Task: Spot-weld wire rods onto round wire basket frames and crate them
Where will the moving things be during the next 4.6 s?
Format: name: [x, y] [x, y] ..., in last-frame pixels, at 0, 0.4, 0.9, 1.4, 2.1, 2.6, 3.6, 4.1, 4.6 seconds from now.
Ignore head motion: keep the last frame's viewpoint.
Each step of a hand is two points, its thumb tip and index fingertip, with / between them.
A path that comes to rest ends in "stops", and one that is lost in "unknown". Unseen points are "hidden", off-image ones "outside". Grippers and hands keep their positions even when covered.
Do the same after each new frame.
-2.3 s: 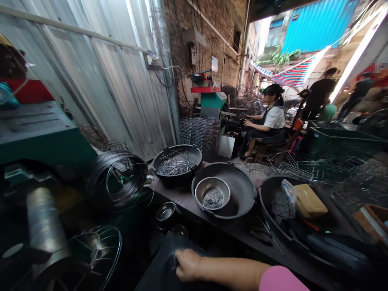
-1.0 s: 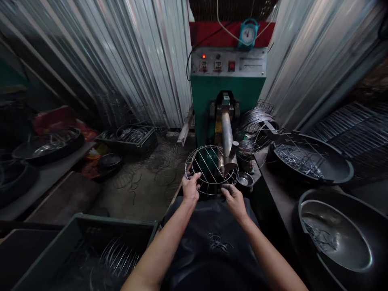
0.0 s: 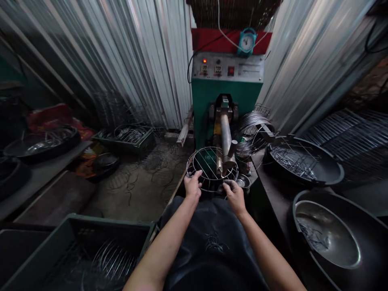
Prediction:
left hand: [202, 170]/[194, 173] [202, 169]/[196, 173] [202, 170]/[197, 175] [200, 168]/[195, 171] [203, 170]/[196, 169] [204, 168]/[197, 167] [206, 166]/[199, 169] [211, 155]/[211, 145] unknown
right hand: [223, 183]/[222, 183] [224, 181]/[223, 181] [225, 181]/[224, 181] [242, 215]/[240, 214] [222, 188]/[219, 188] [223, 184]/[221, 185] [224, 182]/[221, 181] [239, 221]/[237, 216] [240, 216]/[237, 213]

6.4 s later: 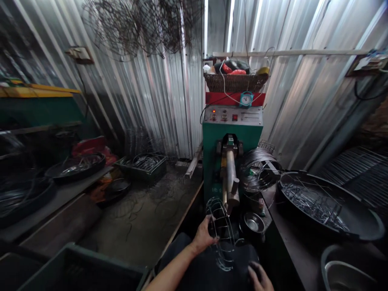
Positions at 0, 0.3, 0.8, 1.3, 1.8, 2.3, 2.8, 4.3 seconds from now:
left hand: [217, 236]/[215, 219] [220, 243]/[217, 224] [221, 237]/[219, 221] [222, 239]/[220, 222] [225, 236]/[219, 218] [224, 234]/[219, 217] [225, 233]/[219, 216] [222, 226]/[218, 220]

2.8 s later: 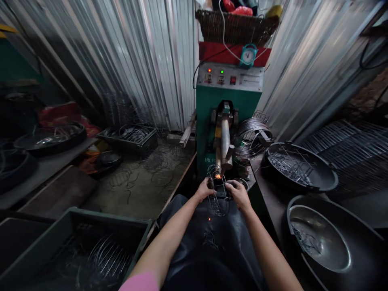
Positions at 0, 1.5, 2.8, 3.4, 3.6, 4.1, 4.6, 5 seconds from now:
left hand: [218, 192]/[213, 180] [215, 188]/[212, 183] [213, 184]/[213, 188] [211, 183]/[212, 190] [210, 198]/[206, 185] [213, 198]/[214, 189] [213, 197]/[214, 186] [212, 196]/[214, 185]
right hand: [225, 183]/[224, 183] [226, 194]/[224, 193] [225, 189]/[225, 192] [226, 193]/[225, 192] [228, 207]/[227, 205] [227, 207]/[226, 208] [226, 193]/[225, 195] [225, 195]/[224, 195]

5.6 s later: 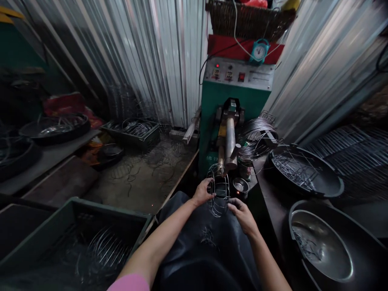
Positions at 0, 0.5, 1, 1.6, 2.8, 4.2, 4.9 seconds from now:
right hand: [228, 201]/[227, 201] [228, 194]/[227, 195] [228, 187]/[226, 190] [228, 199]/[227, 198] [230, 197]/[227, 195] [228, 193]/[227, 195] [227, 199]/[225, 199]

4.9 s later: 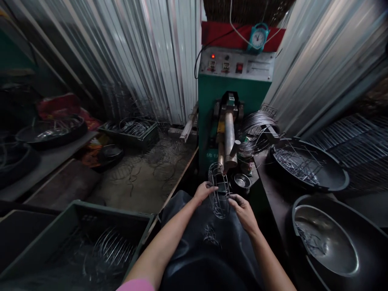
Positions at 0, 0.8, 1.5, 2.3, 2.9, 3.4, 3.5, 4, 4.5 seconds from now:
left hand: [217, 187]/[213, 184] [217, 182]/[215, 187] [216, 181]/[216, 186] [211, 181]/[211, 185] [213, 192]/[216, 183] [211, 195]/[215, 188] [211, 195]/[216, 188] [212, 195]/[216, 188] [218, 198]/[216, 185]
right hand: [228, 198]/[226, 198] [229, 188]/[226, 187] [228, 183]/[226, 183] [230, 191]/[228, 189] [230, 194]/[228, 197] [230, 203]/[230, 206] [230, 204]/[230, 207] [231, 204]/[230, 208] [231, 189]/[229, 191]

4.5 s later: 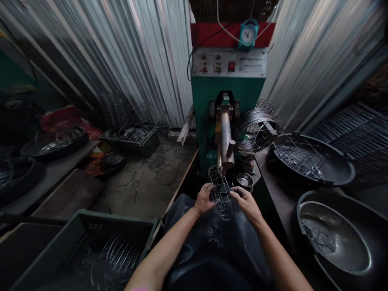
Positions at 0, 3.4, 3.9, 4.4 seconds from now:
round wire grid frame: hidden hidden [90, 265] [114, 225]
left hand: [219, 200]/[216, 187] [107, 269]/[100, 271] [109, 264]/[111, 260] [70, 252]/[65, 249]

